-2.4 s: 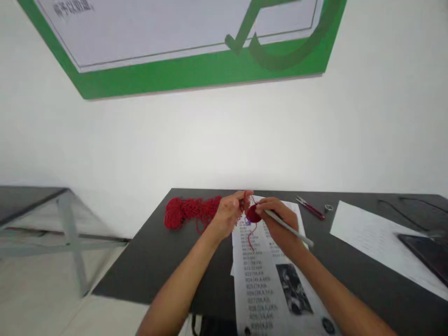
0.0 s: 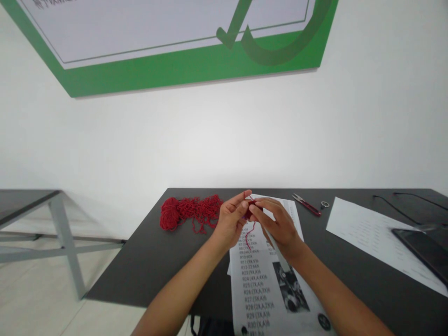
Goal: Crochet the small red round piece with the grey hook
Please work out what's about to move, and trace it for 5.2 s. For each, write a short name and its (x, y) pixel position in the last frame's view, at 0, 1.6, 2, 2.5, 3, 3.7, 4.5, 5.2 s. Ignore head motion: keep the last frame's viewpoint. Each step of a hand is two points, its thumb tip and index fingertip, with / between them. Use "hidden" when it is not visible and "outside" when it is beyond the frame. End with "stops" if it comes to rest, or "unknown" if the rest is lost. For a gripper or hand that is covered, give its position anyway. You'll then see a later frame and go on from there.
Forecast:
grey crochet hook: (272, 239) (271, 238) (279, 229) (280, 231) (280, 217) (286, 207) (293, 216) (277, 238)
small red round crochet piece: (249, 209) (247, 205) (244, 211) (239, 208) (238, 208) (245, 208) stops
left hand: (250, 202)/(251, 192) (252, 205)/(250, 194) (248, 205)/(246, 195) (239, 202)/(241, 194) (236, 204)/(241, 198) (253, 207)/(250, 196) (253, 207)/(251, 197) (248, 207)/(254, 196)
right hand: (255, 218)/(248, 209) (255, 209)/(253, 199) (254, 215)/(251, 216) (256, 216)/(253, 216) (264, 209)/(261, 213) (264, 200)/(261, 202) (263, 208)/(260, 206) (254, 217)/(245, 213)

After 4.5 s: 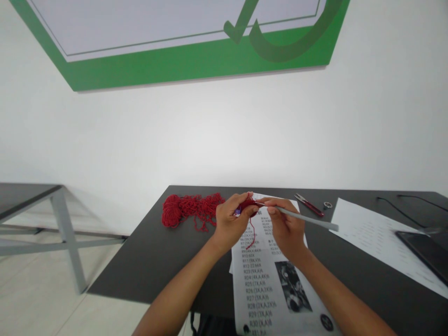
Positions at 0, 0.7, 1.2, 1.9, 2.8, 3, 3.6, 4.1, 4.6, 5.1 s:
grey crochet hook: (298, 216) (282, 237) (276, 238) (277, 239) (277, 231) (275, 231) (286, 218) (288, 215) (277, 232) (278, 233)
small red round crochet piece: (249, 206) (250, 204) (252, 202) (253, 203) (243, 202) (242, 200) (248, 205) stops
left hand: (257, 206)/(256, 196) (252, 206)/(258, 195) (260, 208)/(257, 193) (253, 205)/(254, 191) (245, 199)/(248, 189) (243, 197)/(248, 190) (254, 204)/(254, 197) (254, 202)/(251, 193) (258, 205)/(255, 194) (252, 201)/(249, 193)
right hand: (268, 207)/(264, 205) (258, 215)/(250, 212) (258, 216)/(253, 205) (261, 215)/(254, 208) (255, 213)/(251, 214) (255, 214)/(249, 211) (260, 209)/(252, 207) (264, 206)/(257, 207) (259, 207)/(253, 205) (258, 212)/(253, 210)

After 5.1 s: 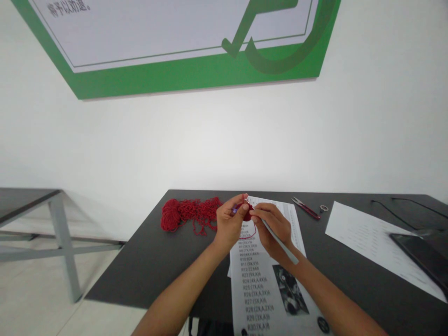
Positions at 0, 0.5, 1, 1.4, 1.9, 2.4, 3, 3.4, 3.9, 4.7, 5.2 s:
grey crochet hook: (274, 235) (272, 238) (279, 230) (281, 234) (281, 225) (279, 227) (274, 212) (279, 217) (280, 222) (280, 219) (283, 217)
left hand: (249, 204)/(246, 196) (246, 201)/(251, 200) (247, 209)/(246, 198) (242, 209)/(244, 199) (240, 208)/(243, 199) (240, 206)/(243, 199) (246, 208)/(247, 202) (254, 210)/(252, 199) (258, 211)/(254, 199) (229, 194)/(249, 205) (254, 208)/(252, 194)
right hand: (255, 215)/(250, 213) (254, 216)/(247, 212) (255, 217)/(254, 218) (257, 220)/(256, 221) (261, 215)/(258, 218) (256, 215)/(256, 218) (265, 203)/(261, 210) (257, 208)/(255, 206) (257, 208)/(255, 208) (257, 209)/(255, 211) (255, 209)/(258, 207)

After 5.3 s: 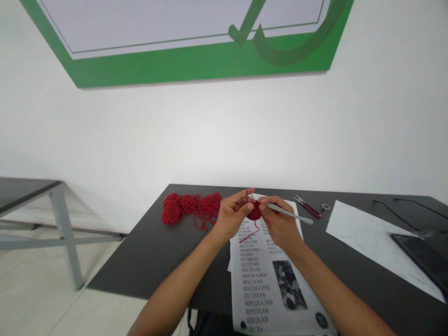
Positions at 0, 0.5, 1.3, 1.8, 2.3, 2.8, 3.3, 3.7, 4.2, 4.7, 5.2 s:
grey crochet hook: (283, 212) (290, 202) (297, 204) (278, 234) (286, 222) (285, 214) (284, 214) (280, 225) (284, 216) (277, 233) (282, 229)
small red round crochet piece: (254, 210) (257, 212) (256, 212) (255, 206) (247, 204) (244, 202) (249, 205) (250, 204) (251, 206) (250, 207) (246, 208)
left hand: (256, 205)/(254, 191) (259, 208)/(256, 194) (259, 207)/(260, 200) (258, 204)/(256, 193) (250, 200)/(249, 190) (246, 199)/(248, 193) (254, 205)/(255, 196) (254, 207)/(258, 193) (252, 200)/(253, 192) (254, 199)/(255, 194) (247, 200)/(249, 193)
right hand: (259, 206)/(263, 203) (273, 199)/(266, 200) (271, 201)/(268, 204) (262, 213)/(253, 206) (259, 209)/(256, 208) (265, 201)/(260, 206) (260, 206)/(254, 203) (259, 209)/(252, 205) (263, 202)/(257, 207) (256, 213)/(252, 206) (258, 215)/(255, 215)

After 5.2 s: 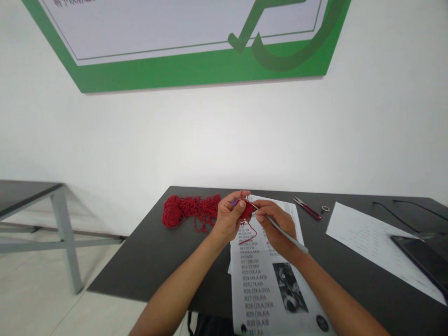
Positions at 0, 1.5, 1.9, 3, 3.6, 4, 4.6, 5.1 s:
grey crochet hook: (281, 231) (288, 207) (293, 208) (292, 221) (275, 240) (283, 231) (282, 219) (283, 214)
small red round crochet piece: (246, 210) (250, 210) (249, 210) (252, 209) (255, 206) (250, 213) (243, 203) (244, 204)
left hand: (246, 202)/(248, 195) (258, 209)/(256, 198) (258, 207)/(255, 198) (256, 208)/(257, 198) (258, 209)/(255, 195) (254, 204)/(254, 195) (245, 198)/(246, 191) (246, 200)/(247, 193)
right hand: (257, 217)/(254, 217) (268, 202)/(264, 202) (271, 201)/(266, 205) (263, 211)/(259, 210) (257, 217)/(251, 207) (259, 216)/(254, 210) (261, 206)/(257, 208) (265, 203)/(259, 207)

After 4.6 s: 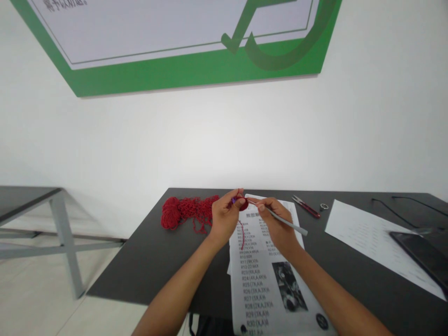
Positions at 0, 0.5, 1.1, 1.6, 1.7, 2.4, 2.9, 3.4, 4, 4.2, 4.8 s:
grey crochet hook: (279, 218) (280, 213) (280, 215) (272, 237) (275, 232) (279, 229) (280, 221) (283, 210) (290, 210) (290, 211) (284, 228)
small red round crochet piece: (241, 203) (241, 204) (248, 208) (248, 206) (247, 208) (240, 209) (238, 209) (248, 210) stops
left hand: (242, 199)/(243, 191) (244, 200)/(244, 193) (253, 208)/(253, 195) (253, 205)/(251, 195) (247, 201)/(251, 196) (241, 203)/(243, 193) (236, 201)/(243, 199) (255, 209)/(253, 198) (255, 208)/(252, 197) (254, 209)/(253, 197) (251, 208)/(254, 198)
right hand: (258, 205)/(255, 208) (262, 203)/(256, 207) (258, 206)/(252, 203) (254, 211)/(249, 204) (255, 212)/(249, 207) (254, 217)/(252, 216) (263, 211)/(259, 215) (261, 204)/(259, 203) (264, 203)/(262, 206) (264, 204)/(261, 206) (257, 214)/(252, 213)

